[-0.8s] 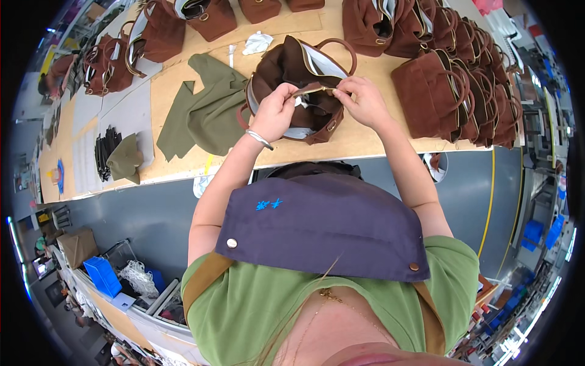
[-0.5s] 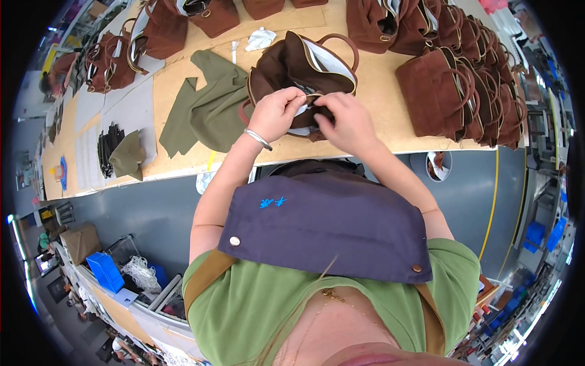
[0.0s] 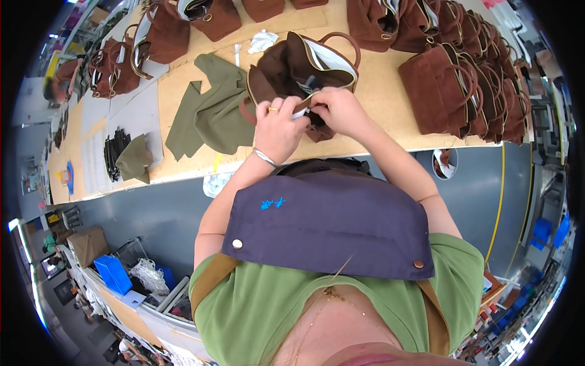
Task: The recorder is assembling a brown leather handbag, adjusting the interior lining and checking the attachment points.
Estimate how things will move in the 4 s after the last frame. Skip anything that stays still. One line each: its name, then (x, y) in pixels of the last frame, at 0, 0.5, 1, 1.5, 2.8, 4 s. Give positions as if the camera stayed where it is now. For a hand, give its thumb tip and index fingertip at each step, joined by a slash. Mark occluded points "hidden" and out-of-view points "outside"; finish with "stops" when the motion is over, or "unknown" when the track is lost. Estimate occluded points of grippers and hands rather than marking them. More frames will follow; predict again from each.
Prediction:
brown leather handbag: (303, 82) (306, 113) (303, 115) (307, 116) (303, 114) (300, 113)
left hand: (305, 128)/(305, 126) (286, 115)/(286, 103) (283, 115)/(283, 107) (287, 116)/(283, 109) (290, 121)/(289, 114) (289, 129)/(284, 121)
right hand: (315, 109)/(313, 106) (305, 100)/(305, 98) (308, 105)/(305, 101) (312, 109)/(305, 108) (316, 110)/(311, 109) (307, 116)/(303, 115)

